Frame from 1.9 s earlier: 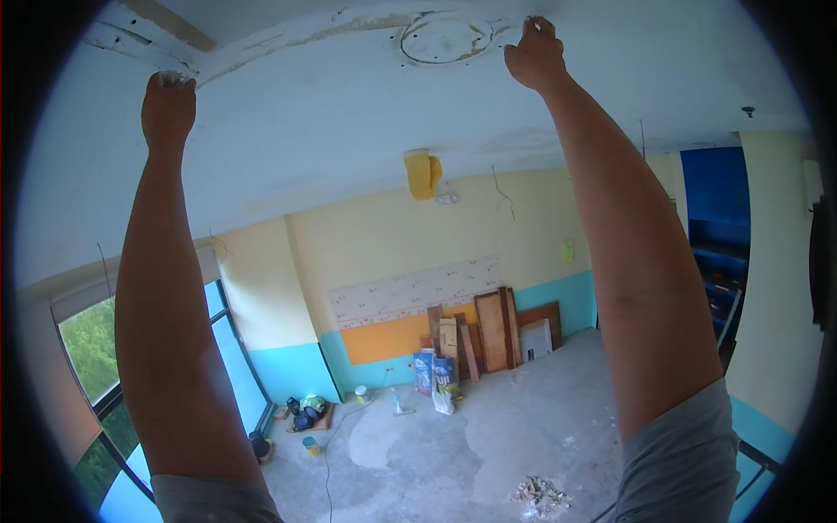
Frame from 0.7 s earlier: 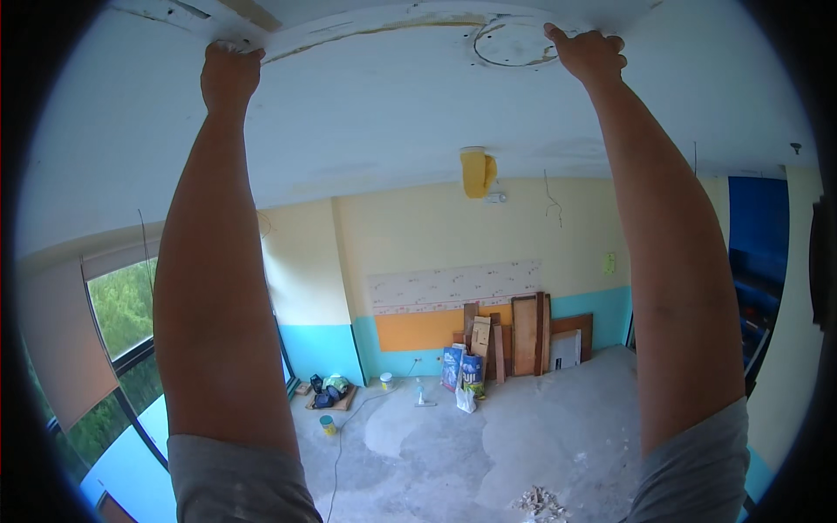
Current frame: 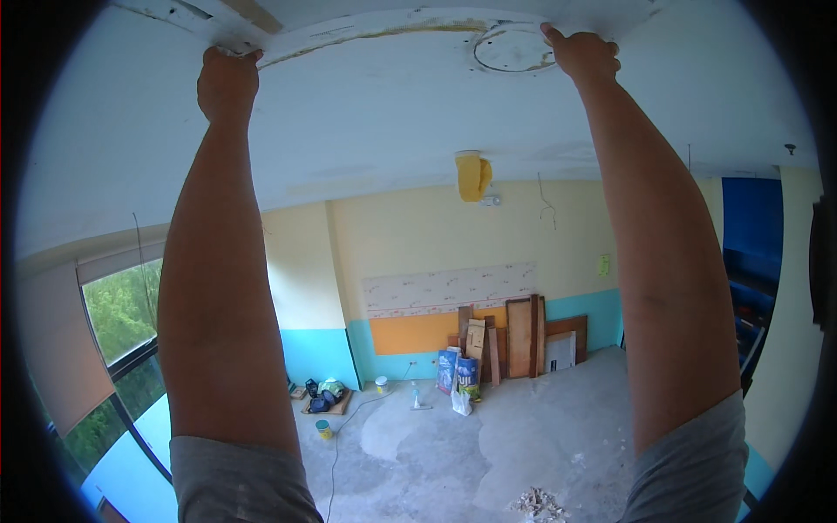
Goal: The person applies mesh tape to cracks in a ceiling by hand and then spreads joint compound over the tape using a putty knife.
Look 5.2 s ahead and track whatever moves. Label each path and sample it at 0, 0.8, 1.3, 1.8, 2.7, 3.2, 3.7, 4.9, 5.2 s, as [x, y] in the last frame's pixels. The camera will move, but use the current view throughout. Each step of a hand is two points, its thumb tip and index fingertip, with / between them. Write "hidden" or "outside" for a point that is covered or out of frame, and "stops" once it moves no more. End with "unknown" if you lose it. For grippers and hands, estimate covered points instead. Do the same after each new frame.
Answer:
left hand: [261, 50]/[220, 58] [329, 32]/[269, 55] [328, 46]/[320, 35] [292, 64]/[279, 48] [335, 49]/[319, 30] [360, 50]/[342, 26] [359, 51]/[338, 28] [233, 190]/[225, 176] [256, 494]/[253, 495]
right hand: [544, 32]/[574, 46] [513, 27]/[546, 52] [521, 17]/[536, 21] [540, 35]/[564, 27] [532, 50]/[548, 36] [575, 70]/[589, 61] [580, 68]/[597, 53] [535, 100]/[548, 109] [475, 393]/[485, 395]

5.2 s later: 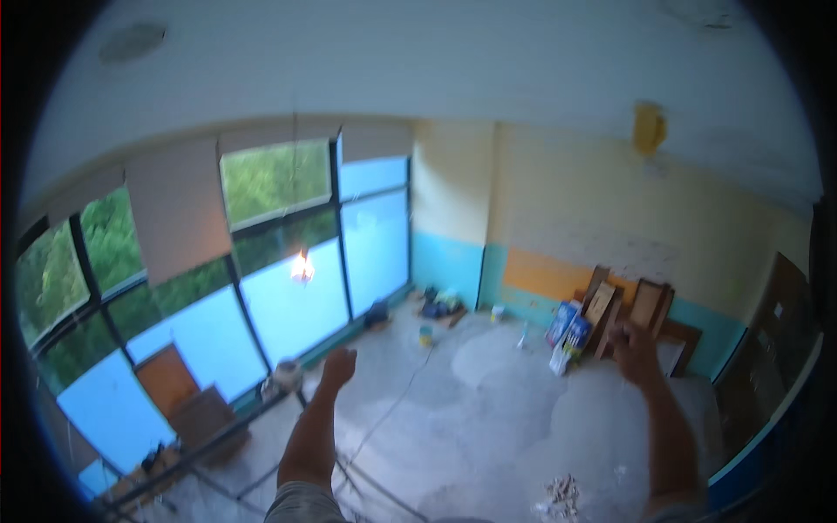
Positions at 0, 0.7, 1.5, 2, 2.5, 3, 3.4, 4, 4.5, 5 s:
roll of white mesh tape: [288, 374] [288, 374] [296, 353] [319, 358] [342, 424] [277, 363] [122, 165] hidden hidden hidden
left hand: [352, 357]/[348, 357] [297, 428]/[289, 418] [300, 370]/[301, 364] [314, 382]/[312, 371] [338, 448]/[334, 430] [288, 399]/[275, 393] [142, 242]/[125, 212] unknown
right hand: [612, 333]/[617, 340] outside [482, 516]/[491, 521] [396, 418]/[405, 412] [363, 413]/[366, 411] [295, 328]/[289, 321] [289, 124]/[288, 124] outside outside outside

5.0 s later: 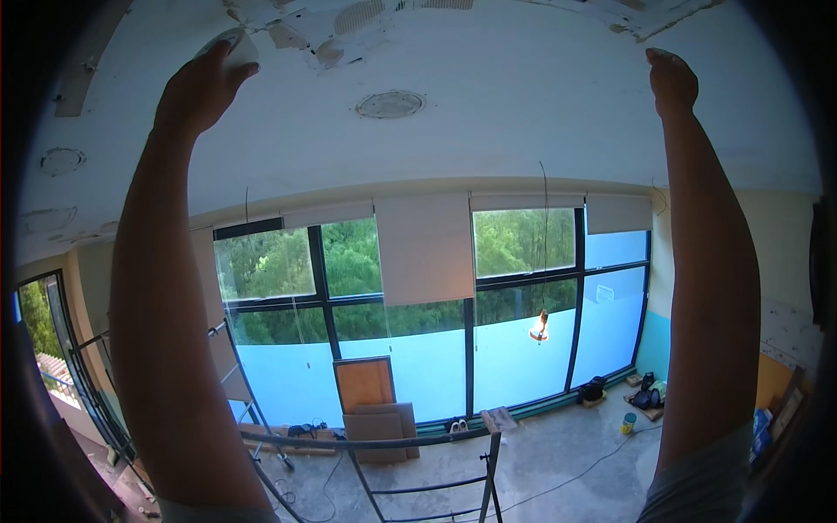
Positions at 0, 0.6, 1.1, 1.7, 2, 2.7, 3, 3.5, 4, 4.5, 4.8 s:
roll of white mesh tape: [235, 54] [321, 264] [490, 494] outside outside [540, 516] outside [556, 512] [557, 507] [551, 514] [555, 504]
wide metal putty knife: [498, 420] [498, 420] [498, 420] [498, 420] [498, 420] [499, 419] [488, 420] [533, 464] [548, 487] [537, 481] [550, 484]
left hand: [247, 63]/[226, 45] [332, 273]/[323, 252] [490, 505]/[481, 491] outside outside/[532, 522] [487, 432]/[475, 435] [485, 428]/[481, 433] [516, 473]/[520, 469] [522, 497]/[537, 495] [516, 489]/[528, 487] [525, 493]/[539, 491]
right hand: [649, 53]/[652, 53] [655, 248]/[657, 247] outside outside [557, 522]/outside [548, 511]/[555, 505] [553, 520]/[564, 514] [565, 510]/[578, 500] [551, 513]/[562, 498] [560, 512]/[572, 493] [555, 506]/[567, 490]

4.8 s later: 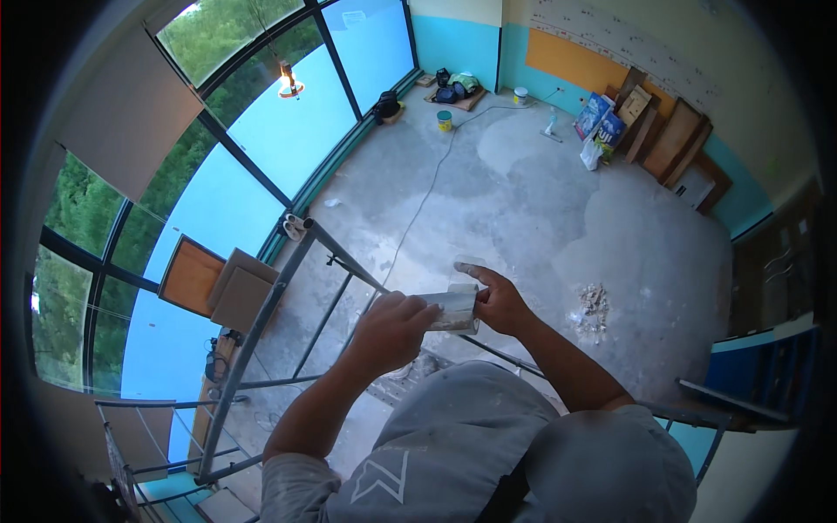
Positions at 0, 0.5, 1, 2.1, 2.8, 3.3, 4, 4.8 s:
roll of white mesh tape: [463, 298] [448, 304] [463, 311] [461, 322] [522, 356] [566, 339] [385, 230] [468, 138]
wide metal putty knife: [447, 311] [346, 255] [309, 231] [309, 223] stops
cut strip of mesh tape: hidden hidden hidden [449, 258] [493, 298] hidden hidden hidden
left hand: [420, 324]/[435, 312] [337, 264]/[334, 258] [306, 231]/[304, 242] [428, 289]/[433, 281] [476, 305]/[493, 283] [356, 272]/[350, 269] [256, 447]/[262, 451] [314, 245]/[334, 251]
right hand: [466, 302]/[461, 270] [452, 297]/[452, 262] [478, 296]/[490, 264] [476, 297]/[463, 256] [538, 330]/[504, 296] [580, 325]/[556, 294] [387, 228]/[367, 214] [468, 152]/[478, 133]

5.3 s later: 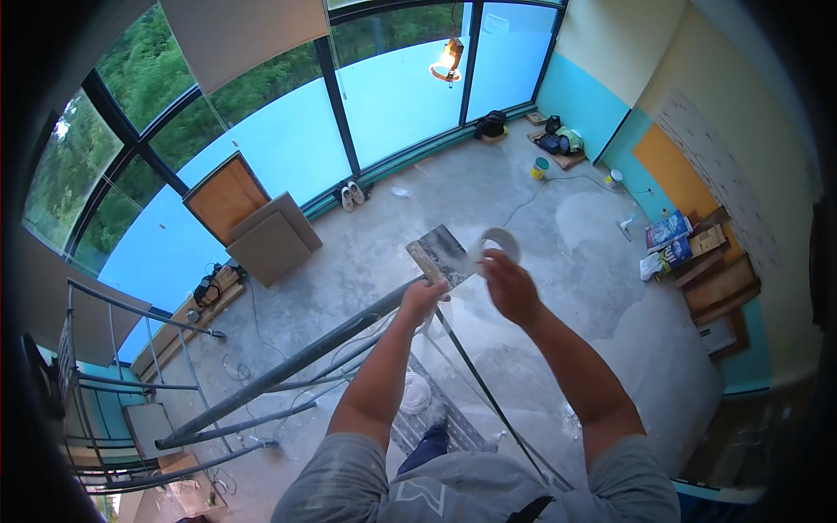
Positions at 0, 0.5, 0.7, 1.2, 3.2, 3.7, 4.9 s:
roll of white mesh tape: [496, 251] [451, 248] stops
left hand: [445, 282]/[447, 289] [454, 283]/[448, 290] [456, 292]/[441, 302] [451, 371]/[421, 331] unknown
right hand: [490, 275]/[482, 263] [437, 279]/[433, 247] [441, 274]/[441, 243] [468, 329]/[463, 315] unknown

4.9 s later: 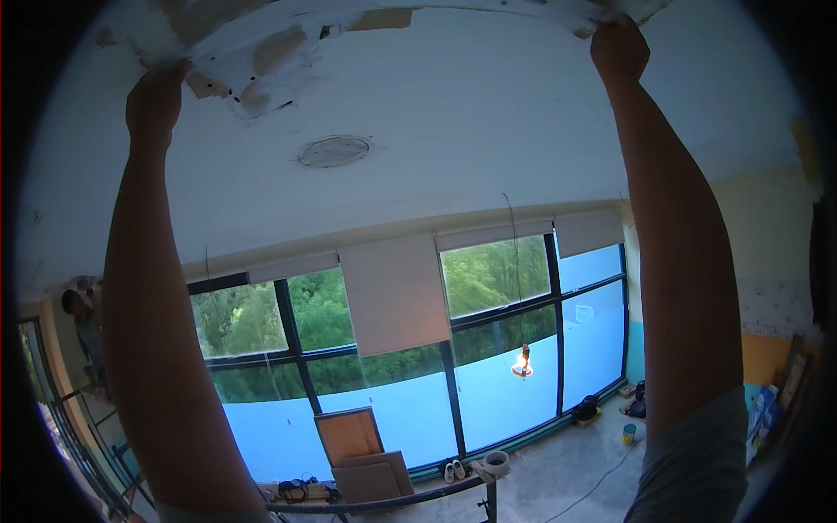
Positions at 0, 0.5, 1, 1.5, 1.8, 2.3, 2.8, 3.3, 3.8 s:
left hand: [186, 59]/[176, 67] [199, 62]/[175, 71] [217, 53]/[173, 71] [308, 6]/[220, 26] [305, 17]/[208, 45] [274, 27]/[220, 39] [165, 79]/[134, 96] [171, 77]/[146, 80] [162, 76]/[175, 52]
right hand: [601, 20]/[606, 19] [555, 15]/[601, 36] [547, 11]/[573, 15] [552, 5]/[581, 11] [553, 9]/[583, 6] outside/[555, 5] [544, 6]/[577, 15] [551, 28]/[584, 21] [557, 53]/[594, 31]

